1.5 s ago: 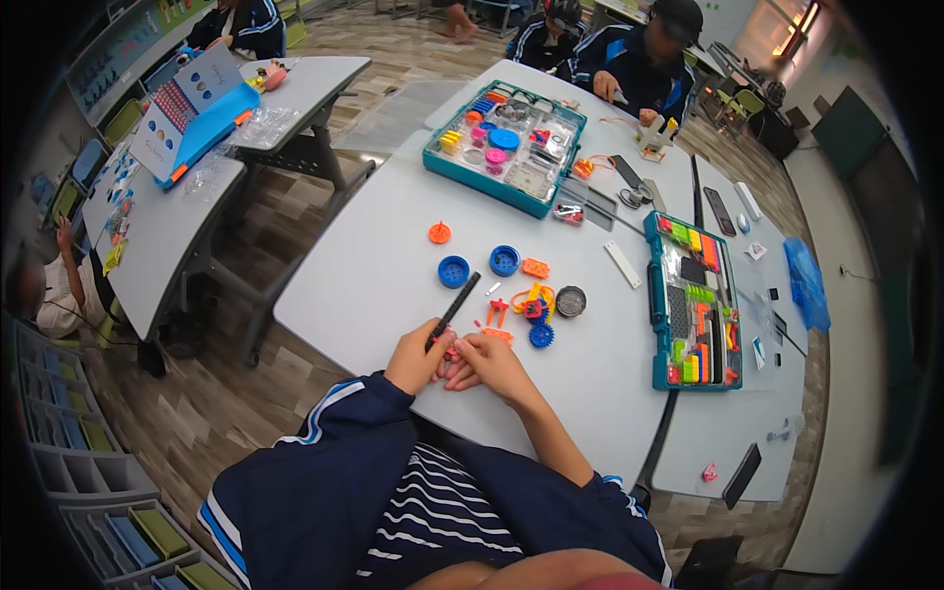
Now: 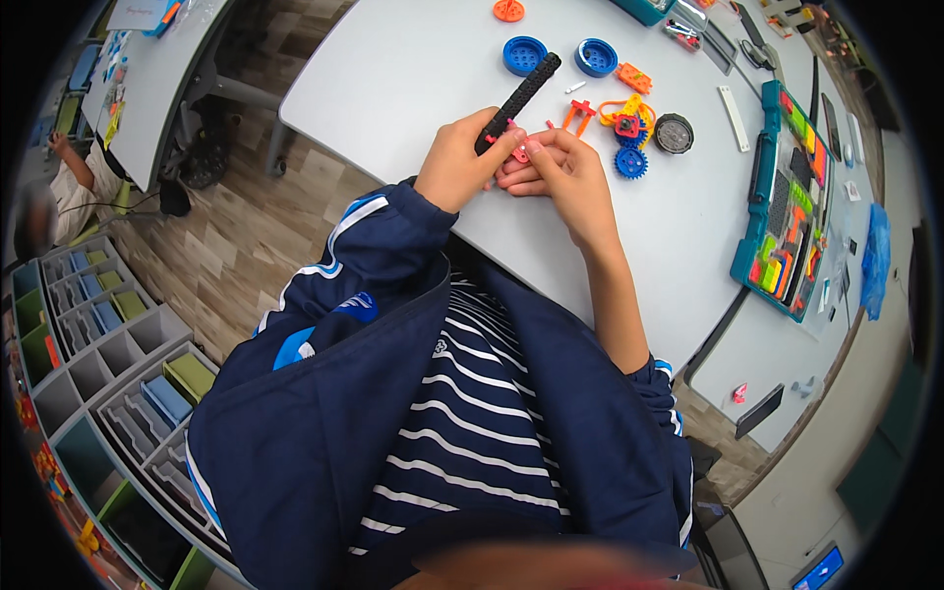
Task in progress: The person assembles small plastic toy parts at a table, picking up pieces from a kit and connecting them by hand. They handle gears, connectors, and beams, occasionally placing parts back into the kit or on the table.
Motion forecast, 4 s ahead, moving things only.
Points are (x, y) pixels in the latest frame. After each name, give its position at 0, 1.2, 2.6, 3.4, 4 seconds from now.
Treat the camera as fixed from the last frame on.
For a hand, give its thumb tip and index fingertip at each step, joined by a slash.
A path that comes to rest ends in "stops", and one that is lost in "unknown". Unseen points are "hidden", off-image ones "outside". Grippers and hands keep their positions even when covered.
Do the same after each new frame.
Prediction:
black perforated beam: (519, 100) (524, 110) (494, 79) (508, 82) (510, 84)
red connector plate: (521, 152) (529, 138) (509, 111) (517, 107) (517, 113)
black and gray wheel: (673, 133) (673, 133) (682, 131) (699, 139) (699, 139)
small white axle pin: (575, 87) (575, 87) (576, 90) (674, 24) hidden
left hand: (523, 133)/(513, 144) (525, 138)/(527, 152) (519, 121)/(510, 105) (522, 116)/(519, 113) (522, 120)/(519, 115)
right hand: (529, 138)/(517, 146) (522, 153)/(529, 158) (587, 91)/(582, 81) (688, 30)/(688, 25) (690, 38)/(687, 32)

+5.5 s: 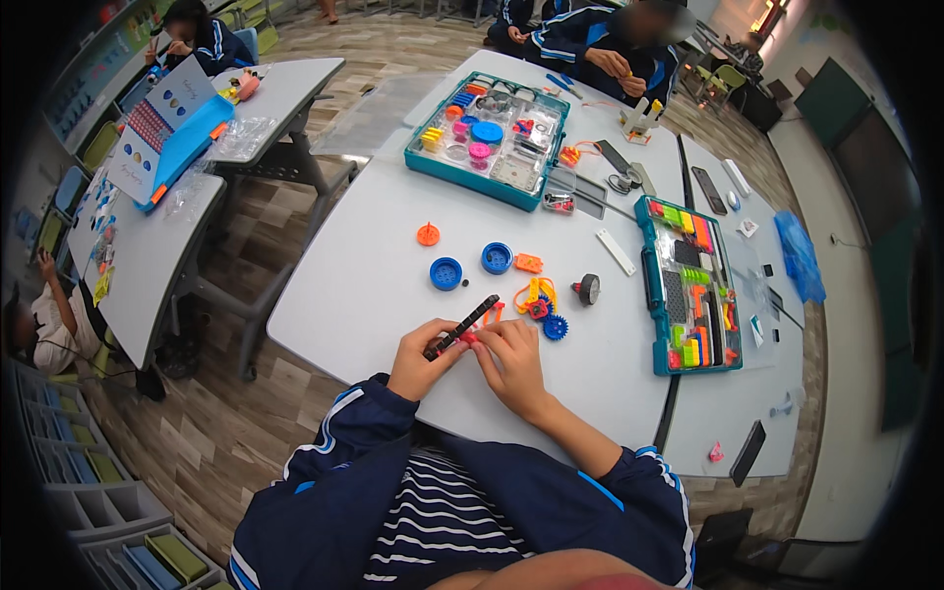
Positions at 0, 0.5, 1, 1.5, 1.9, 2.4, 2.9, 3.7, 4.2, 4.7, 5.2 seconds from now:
black perforated beam: (463, 326) (461, 325) (462, 322) (469, 317) (457, 312) (463, 319) (455, 311) (456, 308) (456, 310) (465, 319) (451, 303)

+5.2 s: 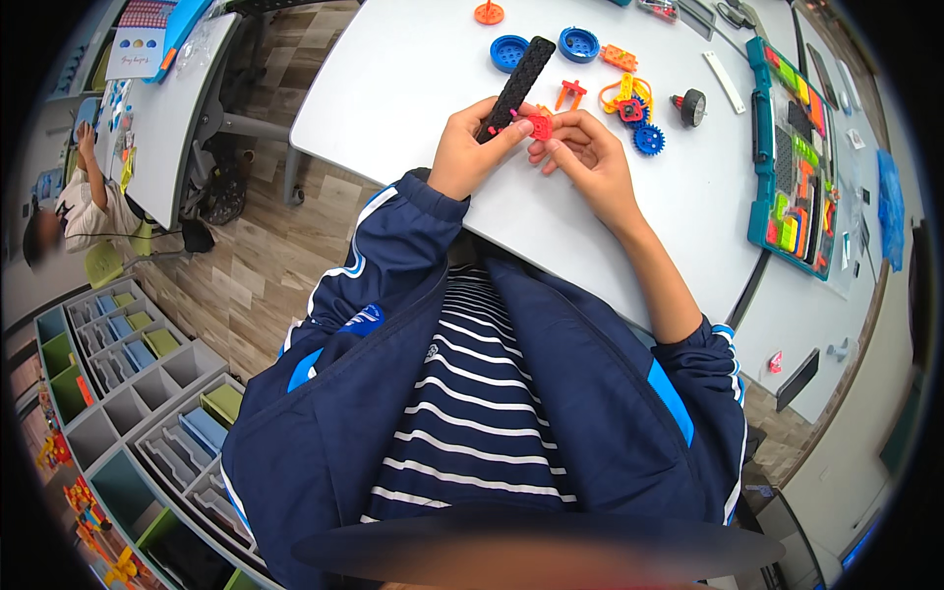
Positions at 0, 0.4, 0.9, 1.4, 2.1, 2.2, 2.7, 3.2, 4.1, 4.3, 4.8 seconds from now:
black perforated beam: (516, 88) (540, 109) (513, 90) (507, 90) (521, 95) (517, 92) (505, 86) (501, 85) (522, 107) (522, 107) (529, 109)
left hand: (532, 128)/(532, 115) (533, 134)/(537, 129) (519, 115)/(524, 120) (523, 119)/(521, 124) (534, 128)/(529, 122) (532, 129)/(529, 123) (528, 126)/(524, 113) (526, 123)/(522, 116) (532, 135)/(535, 126) (534, 132)/(533, 136) (539, 136)/(542, 129)
right hand: (548, 141)/(543, 125) (543, 148)/(544, 144) (677, 29)/(682, 28) outside outside (632, 25)/(631, 10) (538, 130)/(540, 112) (538, 138)/(538, 124) (540, 149)/(542, 140) (532, 156)/(541, 144) (536, 145)/(545, 143)

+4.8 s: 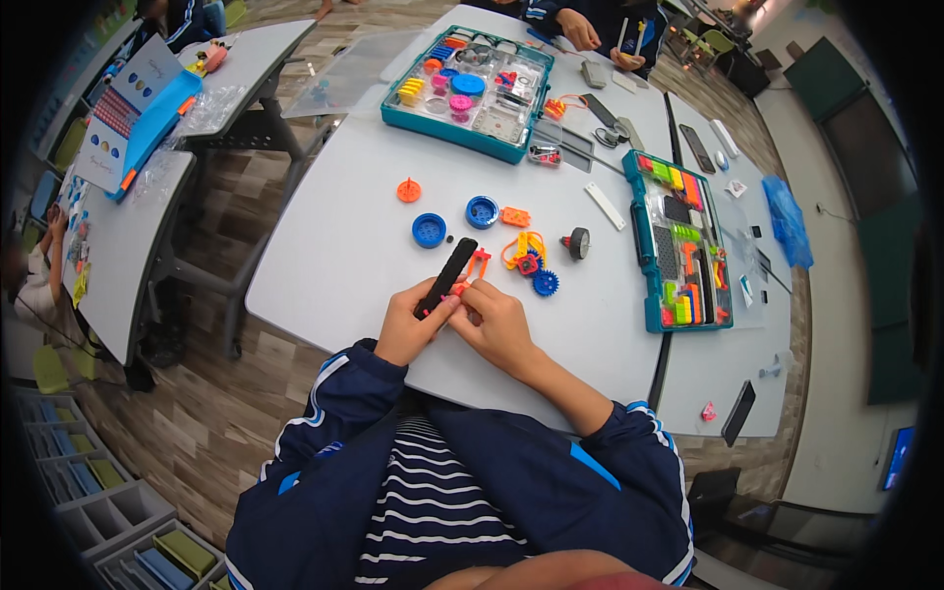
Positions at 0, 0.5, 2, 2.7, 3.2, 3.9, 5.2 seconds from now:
black perforated beam: (447, 277) (445, 279) (421, 260) (442, 287) (449, 287) (454, 278) (457, 276)
red connector plate: (457, 292) (452, 300) (441, 282) (457, 313) (683, 318) (665, 316) (665, 314)
left hand: (457, 299)/(459, 292) (459, 306)/(456, 299) (437, 280)/(443, 278) (458, 310)/(448, 305) (455, 302)/(452, 296) (441, 290)/(451, 279) (447, 297)/(450, 276)
right hand: (456, 308)/(463, 304) (458, 317)/(463, 311) (564, 106)/(569, 105) (466, 330)/(471, 317) (686, 313)/(688, 318) (675, 314)/(677, 316) (678, 318)/(672, 309)

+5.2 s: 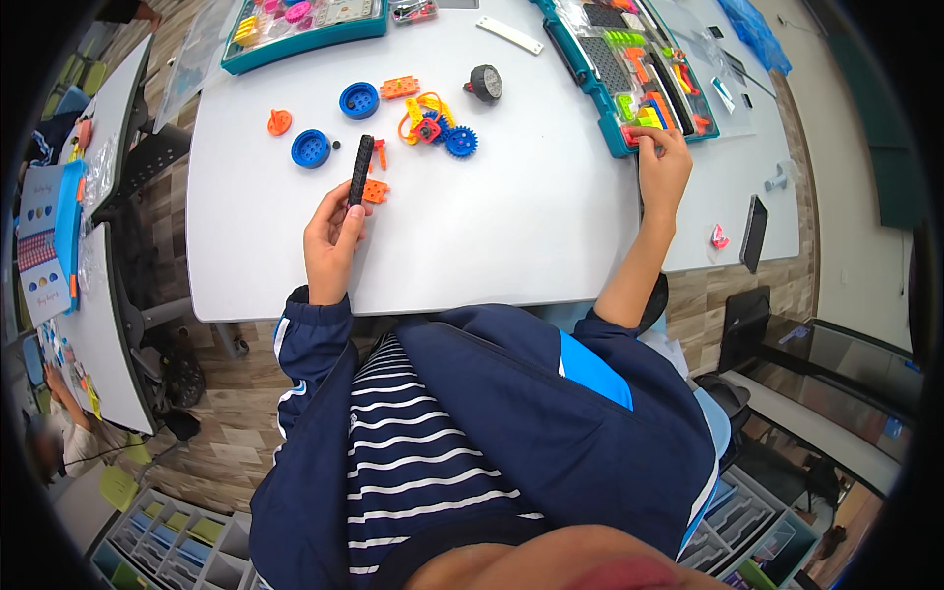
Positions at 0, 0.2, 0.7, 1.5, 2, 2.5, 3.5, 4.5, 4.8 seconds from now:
black perforated beam: (358, 180) (358, 179) (360, 178) (337, 173) (335, 175) (349, 183) stops
red square connector block: (379, 145) (379, 145) (379, 145) (379, 145) (379, 145) (384, 141) (409, 117) (574, 83) (561, 86)
orange axle pins: (382, 158) (382, 158) (382, 158) (382, 158) (382, 158) (380, 158) (383, 163) (405, 137) (356, 28)
left hand: (359, 206)/(359, 181) (360, 205)/(357, 183) (361, 206)/(358, 182) (344, 194)/(328, 168) (338, 201)/(322, 183) (336, 196)/(325, 182) (379, 163)/(409, 164) (400, 142)/(423, 158) (350, 18)/(378, 24)
right hand: (648, 136)/(638, 127) (651, 137)/(642, 130) (643, 137)/(633, 127) (651, 131)/(645, 121) (413, 155)/(407, 135) (386, 148)/(391, 139) (414, 120)/(395, 113) (592, 76)/(566, 71) (571, 79)/(549, 71)

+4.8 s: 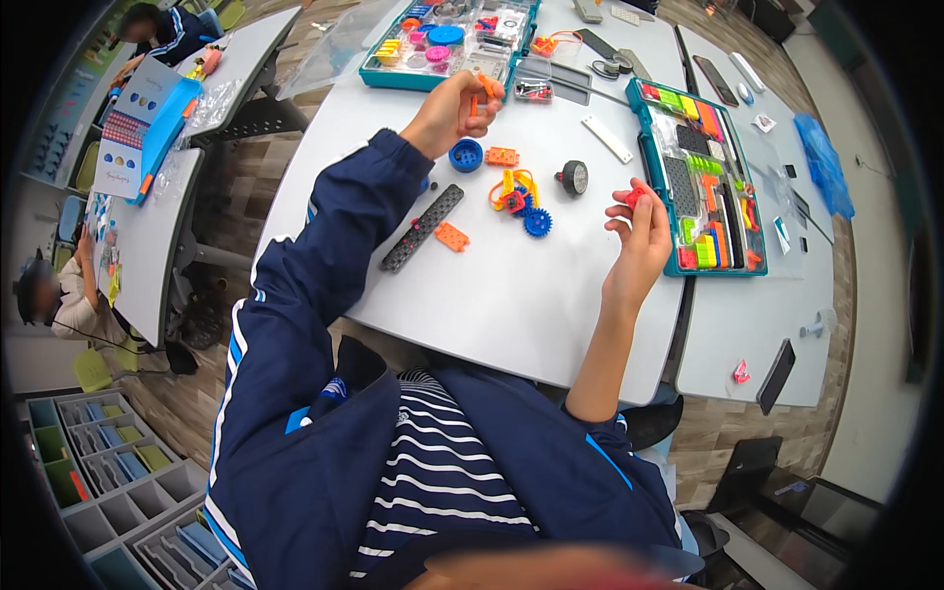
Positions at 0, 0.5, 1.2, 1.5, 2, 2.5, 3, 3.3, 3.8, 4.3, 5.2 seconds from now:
red square connector block: (636, 198) (603, 206) (580, 215) (579, 214) (593, 202) (526, 208) (490, 236) stops
orange axle pins: (484, 91) (536, 33) hidden hidden hidden hidden hidden hidden hidden hidden hidden
left hand: (481, 80)/(502, 94) (550, 22)/(543, 31) (530, 18)/(527, 19) (533, 32)/(521, 23) (563, 39)/(549, 43) (520, 220)/(524, 203) (484, 243)/(494, 226) (481, 235)/(494, 220) (482, 241)/(488, 219) (483, 246)/(490, 226) (484, 250)/(490, 233)
right hand: (646, 193)/(629, 181) (612, 198)/(590, 189) (583, 208)/(560, 202) (584, 207)/(560, 202) (599, 199)/(584, 190) (534, 210)/(529, 197) (500, 246)/(499, 232) (501, 245)/(499, 227) (499, 240)/(497, 227) (500, 241)/(502, 229) (498, 245)/(492, 240)

